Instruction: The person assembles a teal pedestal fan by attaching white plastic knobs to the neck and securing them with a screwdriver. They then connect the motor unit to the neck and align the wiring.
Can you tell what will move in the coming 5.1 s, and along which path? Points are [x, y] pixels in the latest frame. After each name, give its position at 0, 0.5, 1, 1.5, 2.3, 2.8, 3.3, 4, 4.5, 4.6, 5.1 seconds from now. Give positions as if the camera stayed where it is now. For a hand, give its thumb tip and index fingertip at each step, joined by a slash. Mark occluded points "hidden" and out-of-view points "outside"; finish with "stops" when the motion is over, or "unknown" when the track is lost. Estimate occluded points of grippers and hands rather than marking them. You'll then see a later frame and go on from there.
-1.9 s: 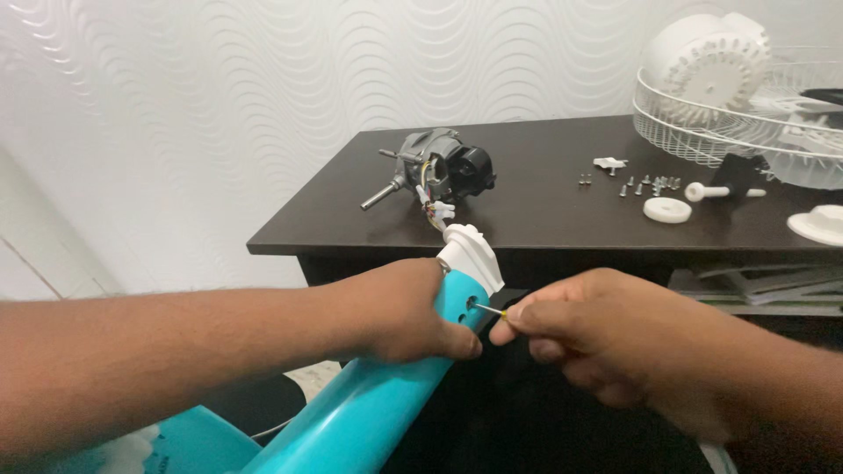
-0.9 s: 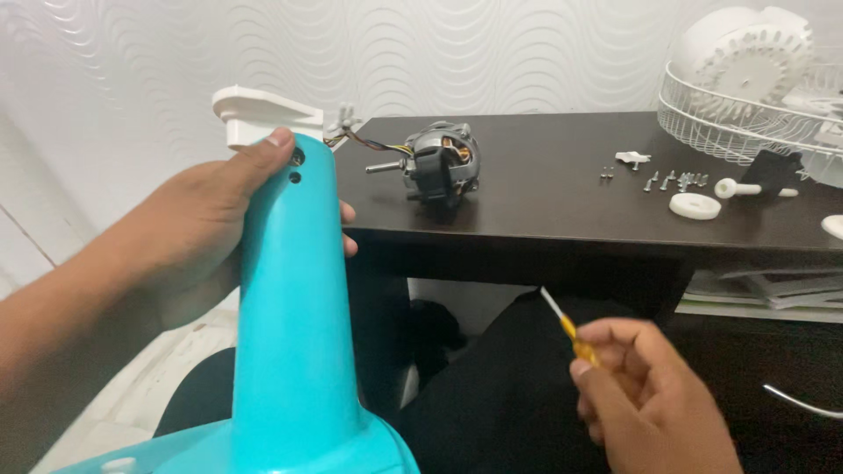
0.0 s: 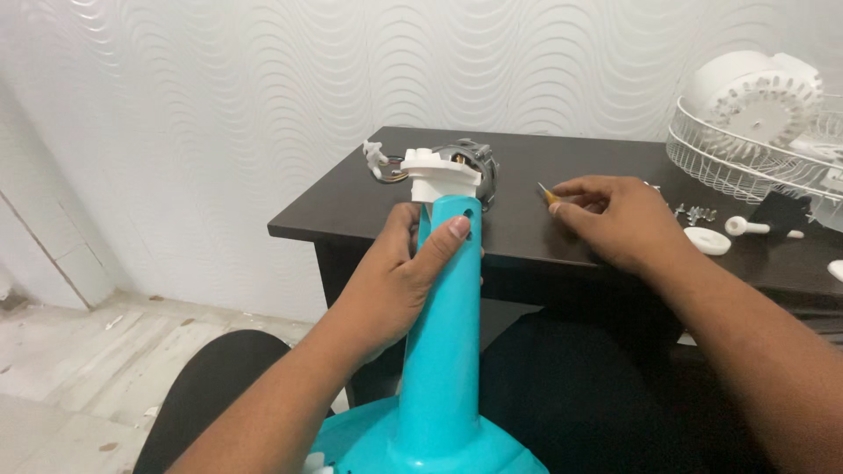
teal fan stand with white neck joint: [441, 349] [441, 349] [433, 351] [445, 352] [418, 345] [441, 321] [437, 309] [403, 308] [429, 318] [419, 325] [455, 346]
yellow-handled screwdriver: [551, 199] [548, 200] [553, 200] [555, 201] [562, 209] [566, 219] stops
grey and black fan motor: [470, 169] [445, 169] [445, 169] [445, 169] [477, 189] [491, 201] [466, 199] stops
left hand: [461, 217]/[448, 223] [459, 214]/[434, 211] [445, 226]/[441, 237] [465, 227]/[465, 244] [416, 232]/[423, 232] [389, 153]/[423, 172] [375, 137]/[446, 193] [313, 132]/[394, 161] [330, 150]/[412, 186] [326, 146]/[400, 177] [405, 187]/[464, 238]
right hand: [553, 211]/[556, 195] [555, 212]/[565, 201] [559, 210]/[565, 203] [562, 212]/[568, 208] [576, 209]/[588, 195] [480, 308]/[498, 304] [406, 319]/[426, 329] [394, 360]/[410, 360] [416, 400]/[427, 390] [430, 403]/[439, 393] [465, 413]/[468, 391]

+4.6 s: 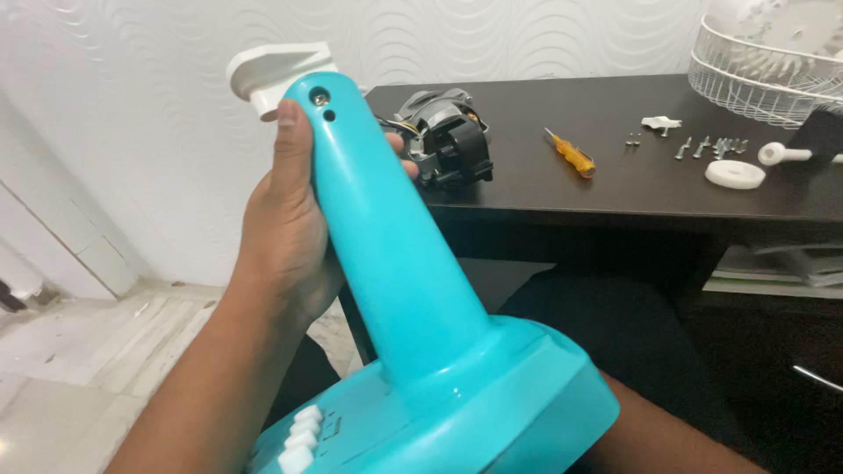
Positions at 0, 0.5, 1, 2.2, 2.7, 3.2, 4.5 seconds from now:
teal fan stand with white neck joint: [408, 283] [450, 304] [462, 322] stops
white wing knob with metal bolt: [661, 122] [661, 122] [661, 122] [661, 122] [661, 122] [661, 122] [480, 190]
left hand: [272, 80]/[378, 123] [375, 127]/[456, 189] [444, 172]/[464, 186] [432, 174]/[453, 184] [437, 164]/[460, 173] [426, 180]/[439, 184] [431, 182]/[456, 181]
right hand: [437, 367]/[448, 356] [472, 375]/[476, 352] [496, 374]/[498, 353] [496, 369]/[497, 349] [533, 226]/[529, 206] [644, 114]/[642, 115] [491, 160]/[474, 159]

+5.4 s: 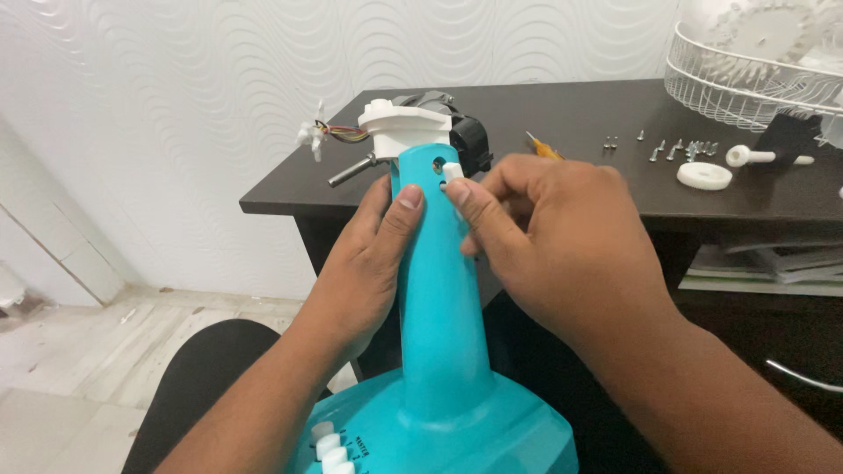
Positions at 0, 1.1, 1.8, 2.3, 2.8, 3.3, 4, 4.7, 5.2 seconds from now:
white wing knob with metal bolt: [453, 176] [462, 194] [462, 189] [468, 187] [459, 176] [469, 192] [459, 200] [449, 186] [456, 203]
left hand: [414, 185]/[441, 198] [410, 187]/[441, 184] [408, 191]/[438, 185] [418, 185]/[444, 177] [416, 178]/[445, 164] [426, 191]/[438, 171] [480, 199]/[428, 178] [450, 197]/[424, 185] [434, 194]/[418, 185]
right hand: [460, 203]/[480, 216] [445, 270]/[471, 218] [478, 196]/[492, 198] [492, 188]/[496, 242] [461, 197]/[491, 171] [473, 189]/[477, 164] [481, 190]/[494, 181] [461, 174]/[459, 189] [480, 196]/[451, 167]

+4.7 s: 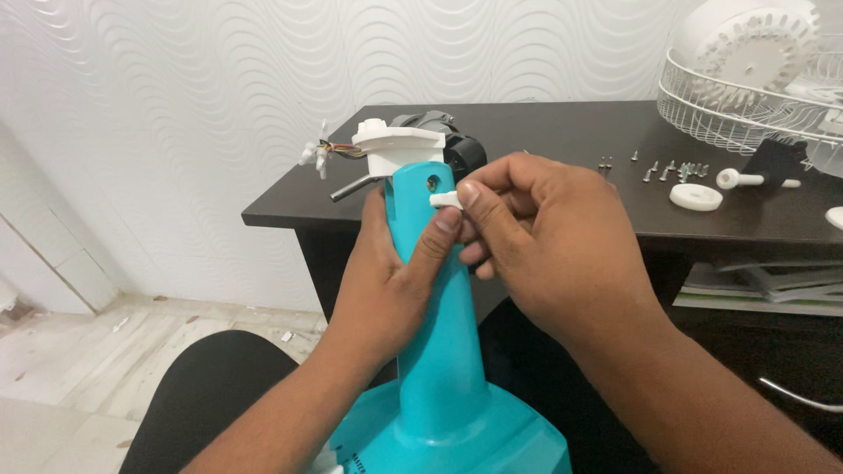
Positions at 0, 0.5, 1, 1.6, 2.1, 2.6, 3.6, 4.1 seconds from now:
teal fan stand with white neck joint: [439, 338] [439, 338] [439, 338] [440, 339] [421, 312] [393, 306] [398, 307] [403, 306]
yellow-handled screwdriver: [541, 174] [541, 174] [541, 174] [541, 174] [541, 174] [541, 174] [537, 175] [595, 80]
white wing knob with metal bolt: [448, 200] [455, 217] [457, 198] [462, 201] [569, 116] [567, 174] [575, 179] [582, 183]
grey and black fan motor: [448, 145] [448, 145] [448, 145] [448, 145] [443, 154] [437, 161] stops
left hand: [449, 211]/[422, 198] [433, 207]/[417, 197] [448, 210]/[424, 191] [477, 223]/[419, 195] [364, 158]/[410, 193] [284, 128]/[379, 171] [293, 133]/[380, 165] [305, 133]/[398, 182]
right hand: [459, 189]/[457, 202] [477, 210]/[450, 182] [464, 191]/[466, 249] [476, 198]/[454, 165] [540, 124]/[560, 111] [557, 186]/[574, 160] [555, 154]/[578, 148] [533, 107]/[551, 89]

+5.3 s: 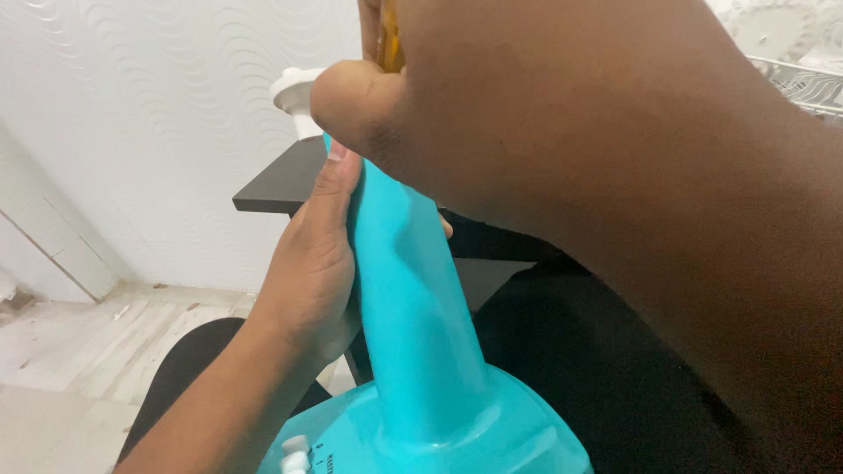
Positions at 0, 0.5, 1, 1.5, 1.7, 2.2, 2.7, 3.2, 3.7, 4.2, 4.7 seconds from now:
teal fan stand with white neck joint: [419, 316] [418, 332] [407, 336] [432, 315] [421, 315] [403, 297] [395, 299] [394, 301] [409, 308] [417, 322] [425, 323]
yellow-handled screwdriver: [391, 37] [446, 200] [439, 217] [551, 157] [557, 140] [514, 169] [511, 175] [511, 175] hidden hidden hidden
white wing knob with metal bolt: [600, 170] [600, 170] [600, 170] hidden hidden hidden [575, 174] [571, 177] [435, 115] [404, 172] [413, 161]
left hand: [340, 141]/[423, 192] [349, 165]/[413, 183] [363, 153]/[418, 197] [361, 150]/[434, 202] [343, 144]/[426, 195] [303, 136]/[387, 154] [284, 133]/[382, 148] [282, 133]/[380, 141] [313, 136]/[415, 184] [345, 153]/[410, 186] [356, 160]/[418, 197]
right hand: [355, 122]/[437, 121] [410, 192]/[426, 199] [419, 228]/[419, 204] [532, 130]/[514, 136] [530, 132]/[539, 116] [503, 189]/[519, 152] [550, 176]/[564, 158] [561, 190]/[556, 180] [438, 115]/[442, 86] [382, 183]/[377, 151] [379, 175]/[401, 128]

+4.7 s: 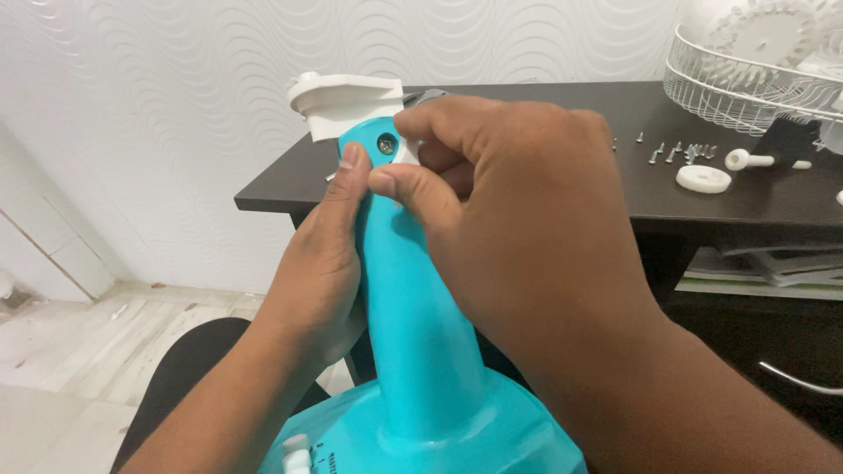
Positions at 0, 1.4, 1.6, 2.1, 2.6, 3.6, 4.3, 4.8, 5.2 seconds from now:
teal fan stand with white neck joint: [419, 323] [424, 326] [425, 328] [424, 330] [425, 328] [431, 327] [442, 338] stops
white wing knob with metal bolt: [404, 155] [411, 170] [391, 172] [403, 169] [402, 162] [422, 176] [460, 197] [455, 203] [457, 204]
left hand: [345, 156]/[410, 194] [382, 166]/[424, 180] [332, 169]/[429, 193] [376, 169]/[414, 178] [385, 208]/[418, 192] [367, 170]/[433, 203] [408, 180]/[457, 200] [409, 180]/[459, 215] [405, 182]/[445, 199]
right hand: [369, 170]/[392, 122] [412, 163]/[428, 132] [407, 151]/[429, 155] [408, 162]/[407, 109] [422, 168]/[442, 208] [434, 140]/[444, 216] [477, 184]/[473, 242] [467, 244]/[456, 171] [449, 169]/[474, 234]

